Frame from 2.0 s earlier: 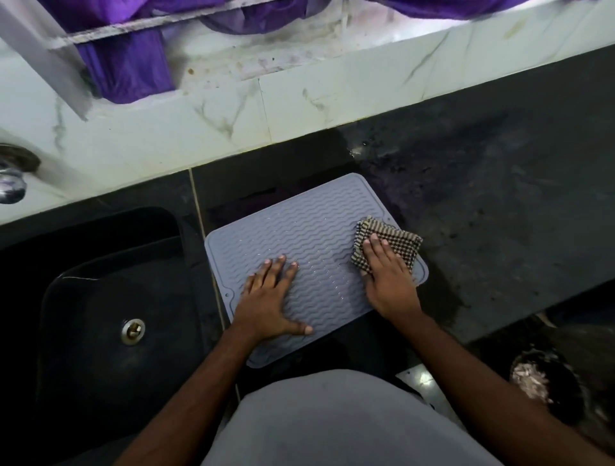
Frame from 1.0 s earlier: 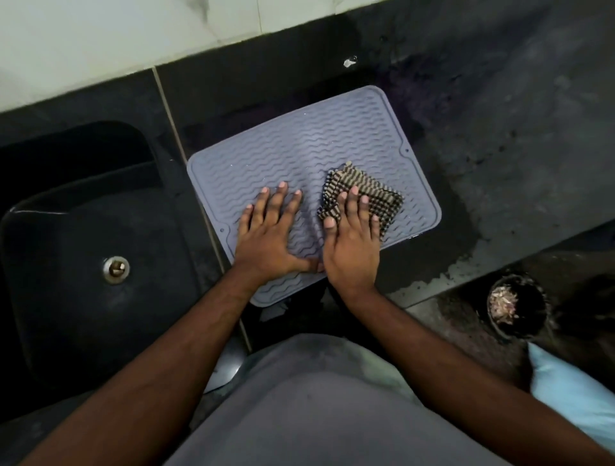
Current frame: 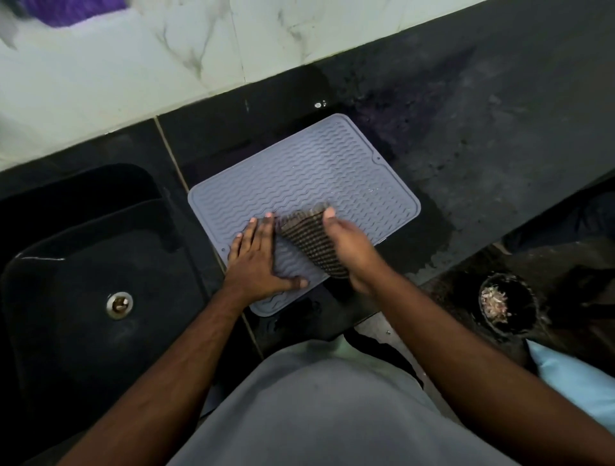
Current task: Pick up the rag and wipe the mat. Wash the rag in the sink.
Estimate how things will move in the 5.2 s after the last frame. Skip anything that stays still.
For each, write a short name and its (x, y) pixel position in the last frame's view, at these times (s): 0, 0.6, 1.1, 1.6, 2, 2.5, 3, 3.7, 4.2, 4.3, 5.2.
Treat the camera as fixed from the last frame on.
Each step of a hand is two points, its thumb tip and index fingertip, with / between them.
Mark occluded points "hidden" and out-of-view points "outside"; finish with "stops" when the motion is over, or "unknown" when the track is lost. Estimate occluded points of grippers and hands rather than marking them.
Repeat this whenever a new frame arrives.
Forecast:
black and white checkered rag: (313, 238) (372, 190) (312, 229) (366, 183) (312, 216) (277, 244) (285, 216) (195, 213) outside outside outside
left hand: (309, 282)/(269, 213) (310, 278)/(270, 211) (304, 277)/(267, 213) (289, 282)/(252, 214) (284, 287)/(234, 217) (286, 267)/(270, 227) (276, 191)/(292, 193) (226, 249)/(172, 193) (14, 265)/outside outside outside
right hand: (324, 208)/(307, 232) (349, 211)/(354, 187) (291, 253)/(297, 226) (376, 169)/(359, 170) (288, 239)/(297, 214) (281, 233)/(271, 245) (287, 248)/(293, 169) (208, 224)/(166, 190) outside outside outside

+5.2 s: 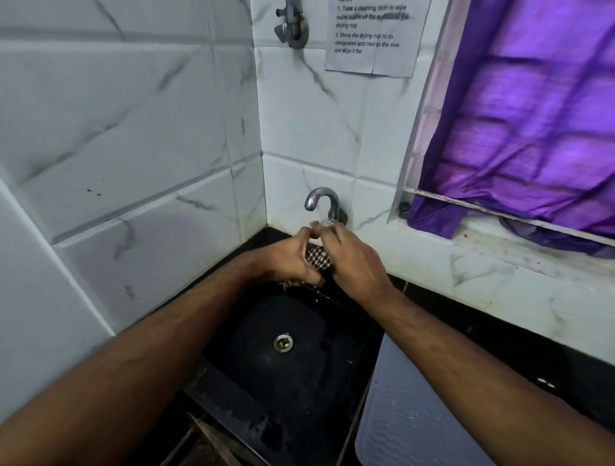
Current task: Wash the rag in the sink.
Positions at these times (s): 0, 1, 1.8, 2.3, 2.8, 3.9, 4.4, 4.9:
black and white checkered rag: (317, 257) (294, 292) (314, 258) (303, 266) (292, 247) (295, 285) (330, 305) (374, 304)
left hand: (321, 281)/(318, 238) (291, 281)/(302, 268) (306, 269)/(297, 249) (297, 243)/(300, 240) (291, 220)/(300, 221) (306, 297)/(293, 276) (326, 297)/(323, 297) (373, 284)/(374, 290)
right hand: (331, 267)/(317, 222) (271, 306)/(287, 306) (331, 252)/(322, 240) (285, 280)/(293, 281) (270, 261)/(281, 265) (320, 293)/(302, 261) (338, 308)/(337, 287) (377, 321)/(388, 307)

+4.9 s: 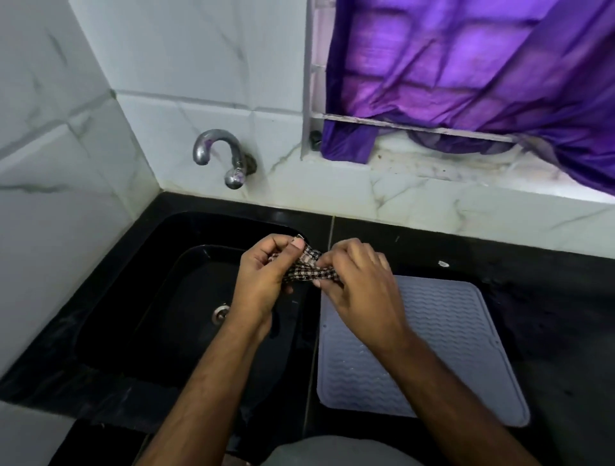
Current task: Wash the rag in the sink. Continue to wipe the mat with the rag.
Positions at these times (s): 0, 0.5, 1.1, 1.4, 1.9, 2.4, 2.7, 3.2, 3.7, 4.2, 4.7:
black and white checkered rag: (306, 264) (357, 239) (384, 281) (386, 277) (392, 261) (404, 283) (399, 279) (410, 282) (410, 276) (410, 305) (520, 343)
left hand: (300, 242)/(302, 249) (346, 243)/(334, 206) (357, 238)/(373, 247) (350, 254)/(355, 259) (380, 222)/(386, 221) (402, 241)/(405, 247) (393, 245)/(375, 248) (408, 252)/(387, 248) (427, 231)/(416, 235) (394, 263)/(385, 271) (411, 378)/(410, 322)
right hand: (313, 282)/(321, 262) (378, 225)/(374, 224) (385, 252)/(379, 249) (418, 250)/(410, 236) (430, 238)/(417, 238) (450, 260)/(395, 259) (416, 274)/(401, 265) (433, 266)/(416, 257) (439, 270)/(390, 262) (432, 292)/(407, 289) (510, 349)/(506, 343)

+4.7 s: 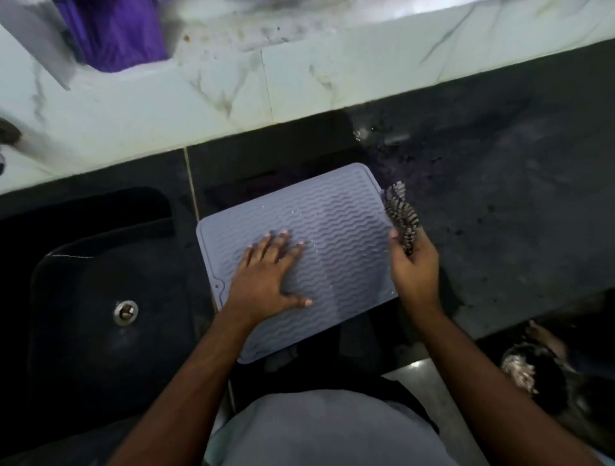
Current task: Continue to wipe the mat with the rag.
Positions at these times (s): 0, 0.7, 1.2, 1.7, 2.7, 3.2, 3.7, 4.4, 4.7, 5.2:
black and white checkered rag: (403, 217) (372, 243) (355, 249) (276, 294) (354, 257) (276, 304) (392, 241) (288, 309) (372, 247) (260, 301)
left hand: (313, 300)/(301, 240) (326, 308)/(307, 241) (305, 316)/(285, 248) (252, 335)/(235, 280) (250, 356)/(220, 279) stops
right hand: (393, 229)/(392, 220) (348, 264)/(368, 235) (333, 267)/(351, 239) (252, 316)/(272, 285) (351, 282)/(352, 244) (297, 330)/(262, 324) (406, 266)/(381, 242) (301, 330)/(284, 323) (389, 273)/(366, 244) (266, 326)/(251, 308)

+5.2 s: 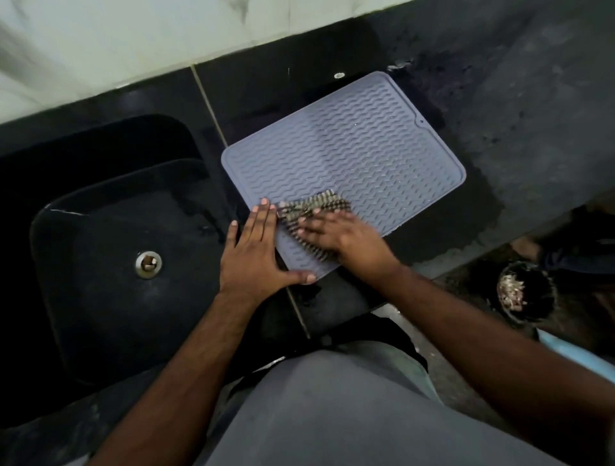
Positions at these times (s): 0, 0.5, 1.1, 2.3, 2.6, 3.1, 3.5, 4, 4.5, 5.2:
black and white checkered rag: (313, 221) (333, 156) (328, 177) (297, 195) (367, 123) (261, 162) (381, 76) (284, 131) (357, 124) (371, 169)
left hand: (317, 273)/(269, 204) (318, 271)/(258, 198) (318, 270)/(260, 199) (318, 273)/(265, 203) (315, 269)/(269, 204) (302, 232)/(245, 170) (301, 233)/(249, 169) (303, 231)/(245, 169) (302, 233)/(243, 171) (301, 232)/(278, 186)
right hand: (324, 245)/(304, 231) (353, 176)/(335, 144) (332, 194)/(320, 181) (310, 217)/(286, 208) (378, 137)/(360, 123) (266, 183)/(244, 163) (392, 80)/(387, 60) (283, 152)/(264, 132) (368, 137)/(344, 125) (385, 185)/(361, 177)

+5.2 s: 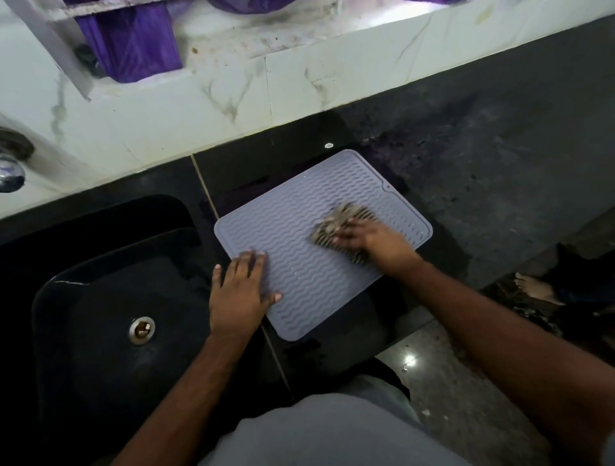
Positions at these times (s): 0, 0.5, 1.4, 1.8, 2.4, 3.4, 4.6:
black and white checkered rag: (344, 231) (301, 283) (348, 263) (394, 212) (310, 284) (302, 295) (362, 178)
left hand: (283, 292)/(262, 251) (293, 317)/(265, 268) (309, 326)/(265, 259) (309, 325)/(266, 259) (303, 328)/(263, 265) (298, 331)/(242, 264) (296, 271)/(249, 238)
right hand: (358, 244)/(337, 238) (285, 321)/(279, 287) (334, 289)/(330, 254) (417, 233)/(406, 195) (298, 320)/(290, 279) (320, 314)/(303, 316) (374, 185)/(360, 162)

